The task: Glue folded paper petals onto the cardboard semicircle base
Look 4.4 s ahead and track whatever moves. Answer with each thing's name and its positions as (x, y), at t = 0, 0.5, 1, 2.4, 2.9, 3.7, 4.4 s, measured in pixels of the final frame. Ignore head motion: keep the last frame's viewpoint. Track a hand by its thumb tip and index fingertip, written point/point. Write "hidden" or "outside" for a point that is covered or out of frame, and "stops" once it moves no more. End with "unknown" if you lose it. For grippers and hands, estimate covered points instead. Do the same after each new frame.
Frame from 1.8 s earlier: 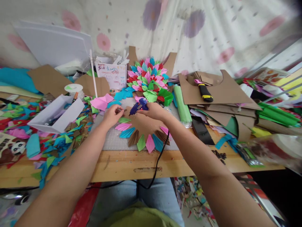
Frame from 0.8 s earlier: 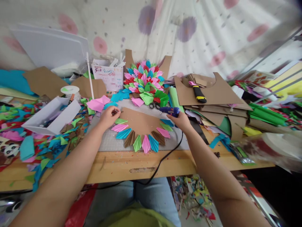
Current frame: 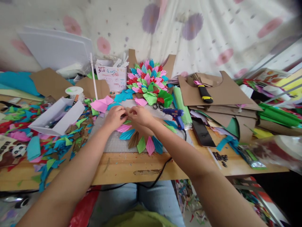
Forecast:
left hand: (127, 116)/(127, 116) (127, 115)/(127, 116) (121, 113)/(122, 113) (114, 107)/(117, 107) (115, 109)/(118, 108) (116, 110)/(119, 110) (121, 113)/(123, 113)

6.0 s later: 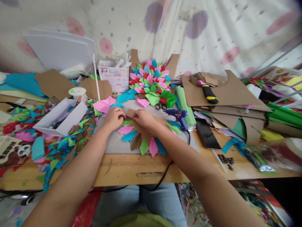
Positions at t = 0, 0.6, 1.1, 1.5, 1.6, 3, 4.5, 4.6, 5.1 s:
blue paper petal: (117, 106) (117, 106) (117, 106) (117, 106) (117, 106) (120, 106) (146, 119) stops
left hand: (121, 117)/(125, 119) (125, 116)/(126, 115) (125, 117)/(126, 115) (125, 117)/(126, 116) (125, 117)/(126, 116) (121, 112)/(122, 109) (143, 123)/(143, 122) stops
right hand: (135, 118)/(134, 118) (134, 118)/(134, 118) (134, 117)/(134, 118) (134, 117)/(133, 118) (134, 117)/(133, 118) (156, 117)/(154, 118) (151, 122)/(149, 122) stops

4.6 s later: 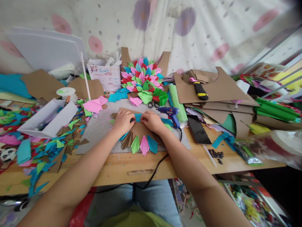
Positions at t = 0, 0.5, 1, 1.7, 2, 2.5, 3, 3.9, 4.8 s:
left hand: (135, 121)/(135, 121) (134, 120)/(134, 120) (134, 120)/(134, 119) (134, 120)/(134, 120) (134, 120)/(134, 119) (134, 119)/(135, 119) (137, 120)/(139, 115) (136, 117)/(137, 117) (121, 109)/(120, 111)

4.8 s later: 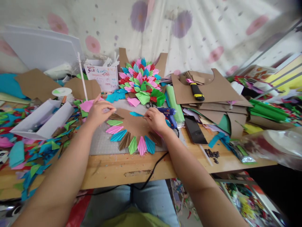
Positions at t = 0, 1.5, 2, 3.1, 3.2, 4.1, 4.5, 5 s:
blue paper petal: (136, 114) (133, 117) (130, 118) (133, 113) (131, 115) (128, 117) (127, 120) (128, 118)
left hand: (119, 110)/(117, 112) (132, 117)/(131, 119) (133, 118)/(133, 119) (113, 107)/(112, 109) (116, 108)/(115, 109) (128, 113)/(127, 110) stops
right hand: (143, 116)/(144, 118) (138, 119)/(139, 120) (137, 120)/(138, 121) (142, 116)/(143, 118) (139, 117)/(140, 118) (136, 119)/(135, 120) stops

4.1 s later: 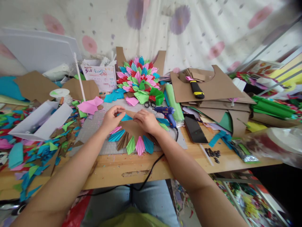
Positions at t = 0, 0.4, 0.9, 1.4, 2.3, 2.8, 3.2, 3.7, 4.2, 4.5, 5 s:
blue paper petal: (126, 117) (125, 120) (126, 118) (128, 111) (129, 114) (132, 113) (120, 110) (116, 112) (115, 112) (115, 112) (110, 113)
left hand: (125, 113)/(124, 110) (126, 111)/(124, 108) (125, 113)/(124, 108) (125, 110)/(123, 104) (129, 120)/(125, 100) (107, 108)/(101, 95) (103, 109)/(99, 98) (104, 110)/(102, 100) (109, 111)/(111, 103) (117, 113)/(118, 110) (114, 111)/(114, 111)
right hand: (134, 119)/(133, 120) (134, 120)/(133, 121) (134, 120)/(133, 122) (137, 117)/(138, 119) (138, 118)/(139, 120) (141, 118)/(142, 120) (130, 112)/(130, 113) (124, 112)/(125, 113) (120, 112)/(121, 113) (117, 112)/(120, 110) (140, 101)/(140, 103)

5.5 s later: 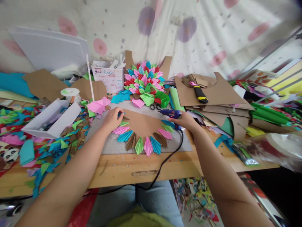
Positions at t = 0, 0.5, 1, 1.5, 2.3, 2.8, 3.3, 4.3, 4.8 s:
blue hot glue gun: (173, 114) (176, 103) (137, 105) (137, 107) (136, 106) (136, 106) (164, 105) (170, 114) (170, 114)
right hand: (168, 119)/(172, 117) (170, 106)/(169, 109) (133, 110)/(137, 112) (132, 111)/(139, 115) (131, 111)/(139, 115) (130, 111)/(139, 116) (159, 107)/(161, 109) (135, 110)/(135, 110) (128, 112)/(127, 113)

